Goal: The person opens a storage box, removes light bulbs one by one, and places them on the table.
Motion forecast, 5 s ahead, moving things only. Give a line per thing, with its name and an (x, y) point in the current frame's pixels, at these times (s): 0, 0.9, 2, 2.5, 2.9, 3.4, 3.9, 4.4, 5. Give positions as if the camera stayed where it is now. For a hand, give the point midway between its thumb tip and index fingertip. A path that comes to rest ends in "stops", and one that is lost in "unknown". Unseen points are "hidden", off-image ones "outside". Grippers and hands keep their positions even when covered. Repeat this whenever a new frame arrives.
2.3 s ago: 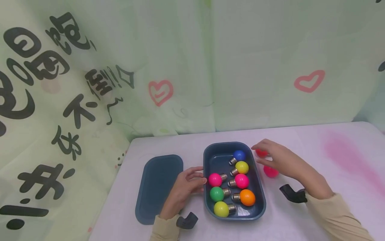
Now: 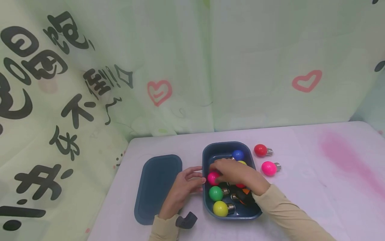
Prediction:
pink light bulb: (215, 178) (220, 170) (242, 157) (253, 153) (259, 153) (265, 153) (266, 154) stops
right hand: (217, 175) (224, 170) (245, 159) (256, 157) (263, 156) (267, 155) stops

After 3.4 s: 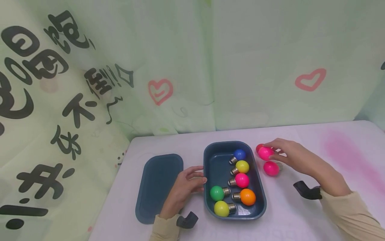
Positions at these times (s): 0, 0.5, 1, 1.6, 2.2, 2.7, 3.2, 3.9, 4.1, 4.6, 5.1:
right hand: (269, 155) (271, 156) (271, 156) (271, 157) (270, 159) (270, 159) (261, 158) (247, 165) (243, 167) (230, 173) (224, 180)

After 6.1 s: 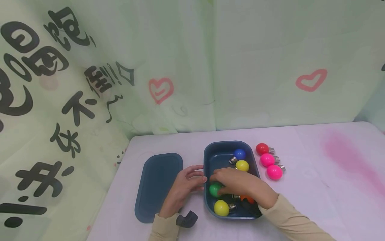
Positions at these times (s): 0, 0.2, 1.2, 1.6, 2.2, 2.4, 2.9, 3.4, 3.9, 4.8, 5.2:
green light bulb: (217, 189) (217, 189) (230, 178) (242, 174) (255, 172) (261, 173) (272, 177) (279, 183) (282, 186) stops
right hand: (219, 188) (218, 189) (233, 180) (245, 177) (258, 175) (264, 176) (275, 181) (281, 186) stops

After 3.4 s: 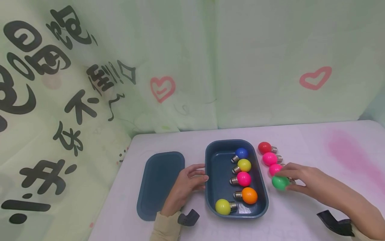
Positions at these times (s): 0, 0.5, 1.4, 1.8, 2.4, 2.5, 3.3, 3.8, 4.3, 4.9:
right hand: (284, 186) (287, 187) (285, 188) (285, 186) (271, 183) (268, 184) (246, 190) (233, 198) (226, 202) (223, 204)

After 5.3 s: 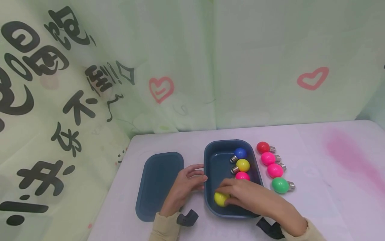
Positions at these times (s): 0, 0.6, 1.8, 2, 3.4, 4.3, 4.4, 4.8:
yellow light bulb: (223, 198) (240, 189) (280, 191) (282, 192) (289, 201) stops
right hand: (225, 200) (243, 192) (281, 195) (283, 197) (288, 204) (282, 198) (279, 197) (269, 193)

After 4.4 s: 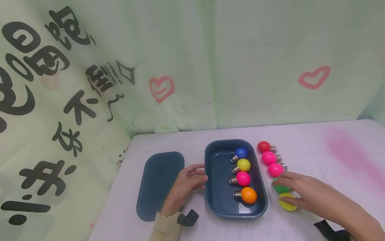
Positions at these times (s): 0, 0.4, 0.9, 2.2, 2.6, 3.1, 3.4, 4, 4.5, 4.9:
orange light bulb: (248, 195) (248, 195) (248, 195) (245, 198) (244, 200) (247, 194) (253, 190) (272, 182) (288, 180) (297, 181)
right hand: (280, 197) (270, 193) (259, 194) (245, 202) (245, 203) (249, 199) (255, 195) (274, 190) (286, 186) (295, 187)

